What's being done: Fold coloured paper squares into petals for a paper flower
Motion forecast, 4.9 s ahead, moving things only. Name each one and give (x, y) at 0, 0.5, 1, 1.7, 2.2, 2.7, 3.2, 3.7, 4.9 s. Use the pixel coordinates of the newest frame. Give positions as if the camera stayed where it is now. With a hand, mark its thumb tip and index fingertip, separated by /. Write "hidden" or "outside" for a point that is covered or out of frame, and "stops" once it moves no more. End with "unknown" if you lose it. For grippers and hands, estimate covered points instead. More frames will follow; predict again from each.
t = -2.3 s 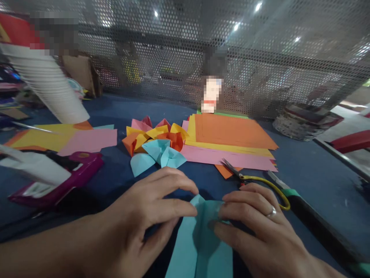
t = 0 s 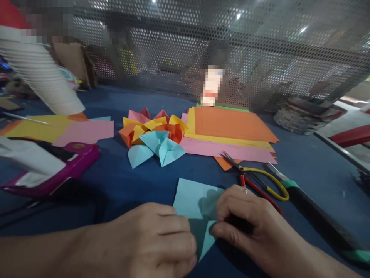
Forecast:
left hand: outside/(188, 275) outside/(202, 269) outside (209, 254)/(196, 266) (209, 253)/(193, 265) (209, 258)/(213, 262) (209, 270)/(215, 268) (208, 269)/(210, 267) (211, 277)/(214, 271)
right hand: (211, 228)/(224, 234) (209, 224)/(221, 234) (210, 223)/(223, 233) (212, 224)/(225, 233) (210, 225)/(221, 230) (210, 225)/(222, 229) (213, 232)/(222, 225) (226, 216)/(215, 212) (237, 220)/(219, 217)

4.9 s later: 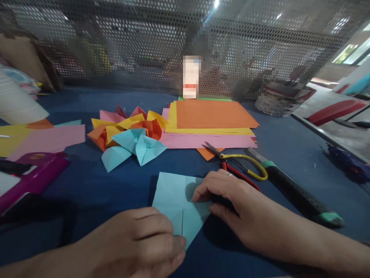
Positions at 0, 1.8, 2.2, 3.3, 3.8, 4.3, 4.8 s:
right hand: (218, 205)/(198, 205) (200, 251)/(188, 247) (198, 263)/(185, 245) outside/(185, 258) outside/(185, 259) (200, 277)/(177, 254) (195, 270)/(177, 256)

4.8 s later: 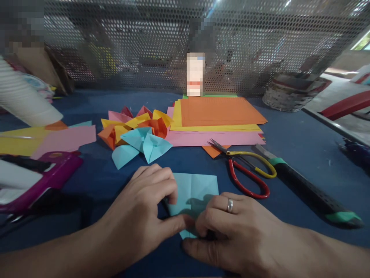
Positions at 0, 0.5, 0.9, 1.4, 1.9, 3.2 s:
left hand: (184, 207)/(171, 208) (180, 201)/(165, 205) (175, 198)/(159, 195) (181, 218)/(174, 224) (166, 198)/(156, 207) (172, 250)/(193, 256)
right hand: (203, 264)/(185, 250) (204, 267)/(183, 250) (204, 266)/(183, 250) (199, 254)/(188, 248) (202, 263)/(187, 249) (199, 215)/(204, 216)

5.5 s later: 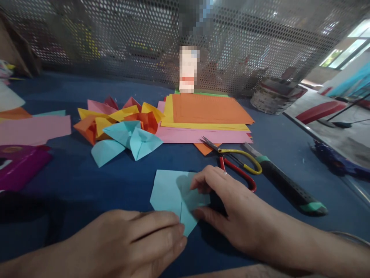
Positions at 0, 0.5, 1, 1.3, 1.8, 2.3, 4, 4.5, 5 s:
light blue paper square: (179, 200) (179, 200) (180, 201) (181, 201) (195, 204) (182, 179) (185, 199) stops
right hand: (202, 208)/(195, 195) (193, 223)/(193, 200) (202, 213)/(195, 195) (212, 196)/(195, 179) (212, 173)/(200, 172) (205, 197)/(187, 198) (194, 207)/(206, 212) (195, 209)/(206, 212) (192, 219)/(201, 199)

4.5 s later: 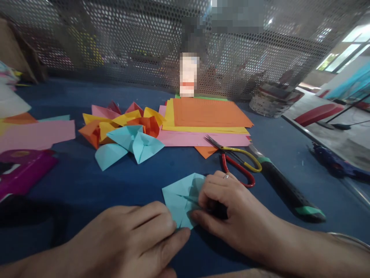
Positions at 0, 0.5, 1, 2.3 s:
light blue paper square: (186, 201) (187, 201) (186, 201) (181, 189)
left hand: (178, 252)/(189, 235) (178, 261)/(188, 239) unknown
right hand: (196, 212)/(208, 215) (193, 222)/(202, 202) (208, 206)/(202, 189) (210, 198)/(193, 194)

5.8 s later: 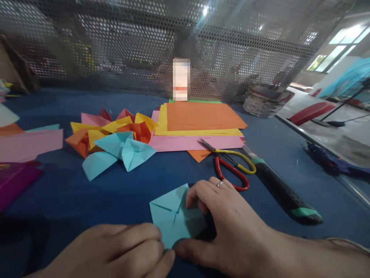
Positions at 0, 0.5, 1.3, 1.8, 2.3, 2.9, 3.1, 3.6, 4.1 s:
light blue paper square: (176, 215) (177, 215) (176, 218) (175, 221) (173, 213) (158, 173) (161, 176) (169, 181) (166, 183)
right hand: (179, 247)/(191, 209) (208, 221)/(195, 211) (188, 241)/(186, 205) (184, 240)/(196, 205) (193, 196)/(184, 190) (162, 182)/(163, 171) (167, 185)/(166, 172) (174, 194)/(172, 167) (182, 191)/(184, 156)

